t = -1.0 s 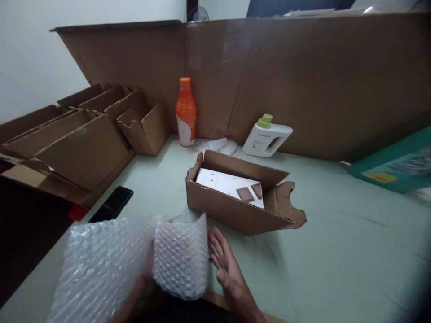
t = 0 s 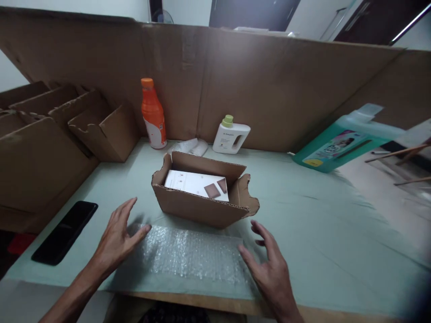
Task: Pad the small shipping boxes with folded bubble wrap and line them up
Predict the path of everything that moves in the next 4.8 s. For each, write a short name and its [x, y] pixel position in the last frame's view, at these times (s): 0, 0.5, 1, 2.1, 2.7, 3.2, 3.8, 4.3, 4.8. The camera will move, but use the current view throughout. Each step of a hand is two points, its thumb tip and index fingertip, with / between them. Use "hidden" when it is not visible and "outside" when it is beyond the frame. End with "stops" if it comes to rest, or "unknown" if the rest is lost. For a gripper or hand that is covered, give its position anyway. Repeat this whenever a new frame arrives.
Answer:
open cardboard box with white carton: [201, 193] [192, 178] [197, 176] stops
long bubble wrap strip: [192, 254] [192, 254] [192, 254] [189, 252] [184, 254] [192, 294] [185, 246] [185, 245] [189, 247]
left hand: [147, 222]/[136, 197] [166, 200]/[162, 188] [173, 195]/[172, 185] [145, 270]/[156, 252] [132, 246]/[133, 248] [172, 243]/[189, 222] [170, 259]/[169, 228] [174, 264]/[177, 247] [176, 251]/[182, 234]
right hand: [242, 242]/[251, 223] [218, 199]/[217, 194] [221, 197]/[223, 194] [250, 275]/[246, 256] [228, 252]/[228, 255] outside [205, 294]/[195, 274] [201, 267]/[197, 255] [198, 256]/[192, 246]

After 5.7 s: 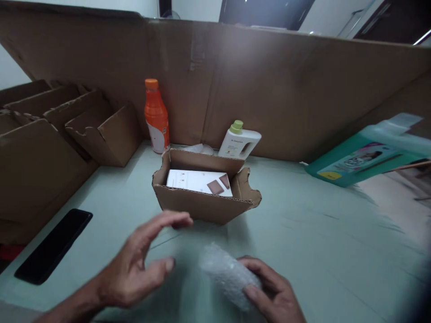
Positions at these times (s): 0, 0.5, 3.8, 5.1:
open cardboard box with white carton: [202, 190] [204, 198] [208, 187] [138, 178]
long bubble wrap strip: [229, 274] [266, 256] [78, 144] [78, 144]
left hand: [172, 258]/[187, 219] [218, 190]/[231, 205] [103, 237]/[92, 215] [114, 217]/[87, 198]
right hand: [244, 283]/[233, 273] [286, 263]/[275, 250] [239, 248]/[237, 232] [156, 187]/[163, 173]

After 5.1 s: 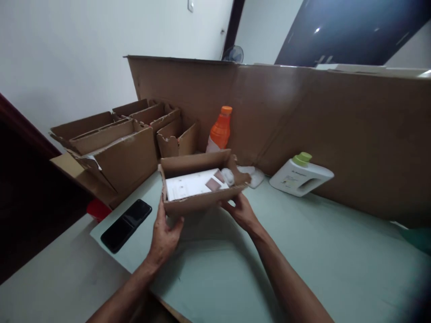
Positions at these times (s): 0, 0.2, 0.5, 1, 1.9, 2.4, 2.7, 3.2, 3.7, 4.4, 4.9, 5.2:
open cardboard box with white carton: [200, 187] [167, 174] [167, 172] [176, 175] [156, 177] [143, 174] [140, 171] stops
black smartphone: [127, 225] [127, 225] [127, 225] [127, 225] [127, 225] [128, 224] [148, 228] [185, 235] [195, 237] [241, 181] [244, 176] [243, 176]
bunch of bubble wrap pieces: [252, 176] [252, 176] [252, 176] [252, 176] [252, 176] [252, 176] [252, 176] [252, 176] [238, 179] [277, 222] stops
left hand: [180, 214]/[164, 192] [158, 196]/[140, 179] [158, 199]/[137, 181] [164, 214]/[144, 193] [155, 215]/[140, 195] [129, 229]/[120, 213] unknown
right hand: [218, 200]/[221, 188] [186, 180]/[191, 166] [185, 179]/[187, 165] [188, 180]/[191, 167] [176, 177]/[181, 160] [147, 208]/[165, 186] [149, 206]/[161, 190] [225, 211]/[223, 201] [233, 181]/[236, 175] [272, 226]/[268, 218] stops

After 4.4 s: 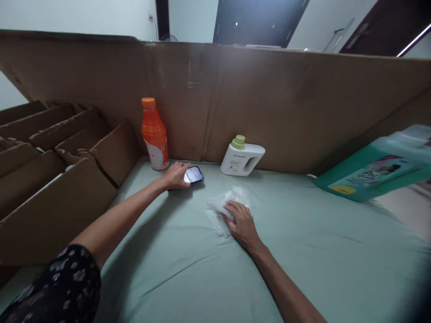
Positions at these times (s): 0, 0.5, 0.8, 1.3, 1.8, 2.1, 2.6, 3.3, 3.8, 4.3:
black smartphone: [190, 177] [195, 169] [193, 169] [188, 171] [175, 177] [175, 173] [184, 173] [187, 165] stops
bunch of bubble wrap pieces: [227, 210] [227, 211] [228, 210] [228, 210] [226, 218] [226, 215] [227, 214] [225, 213] [197, 212] [194, 166]
left hand: [187, 185]/[189, 166] [193, 176]/[202, 164] [189, 178]/[194, 161] [188, 176]/[189, 161] [182, 183]/[173, 175] [183, 178]/[174, 172] [182, 179]/[191, 165] [202, 203]/[200, 182] [188, 210]/[198, 196] [183, 190]/[188, 169]
right hand: [225, 214]/[221, 207] [227, 215]/[222, 208] [227, 214]/[222, 208] [224, 217]/[221, 209] [215, 223]/[214, 210] [216, 227]/[218, 208] [217, 224]/[217, 208] [239, 205]/[244, 193] [206, 198]/[204, 191] [211, 174]/[213, 169]

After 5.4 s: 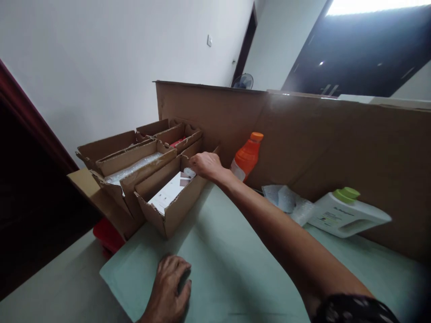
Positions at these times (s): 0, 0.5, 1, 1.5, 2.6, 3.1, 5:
long bubble wrap strip: [189, 172] [189, 172] [190, 174] [226, 246] [214, 265] [174, 263] hidden
curled bubble wrap sheet: hidden hidden hidden hidden hidden [250, 257] [263, 235]
left hand: [185, 280]/[193, 271] [182, 273]/[191, 267] [191, 265]/[198, 264] [221, 268]/[204, 224] [197, 270]/[206, 256] [176, 255]/[185, 239] [179, 146]/[176, 147]
right hand: [195, 165]/[194, 166] [195, 157]/[195, 157] [182, 173]/[181, 172] [247, 218]/[238, 223] unknown

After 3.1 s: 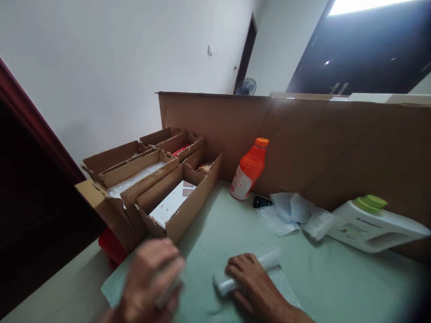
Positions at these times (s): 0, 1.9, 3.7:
long bubble wrap strip: [172, 285] hidden [174, 131]
curled bubble wrap sheet: [259, 274] [271, 251] [271, 251]
left hand: [175, 275]/[184, 258] [180, 154]/[177, 155] [169, 128]/[166, 129]
right hand: [234, 294]/[226, 280] [292, 262]/[279, 225] [265, 221]/[260, 219]

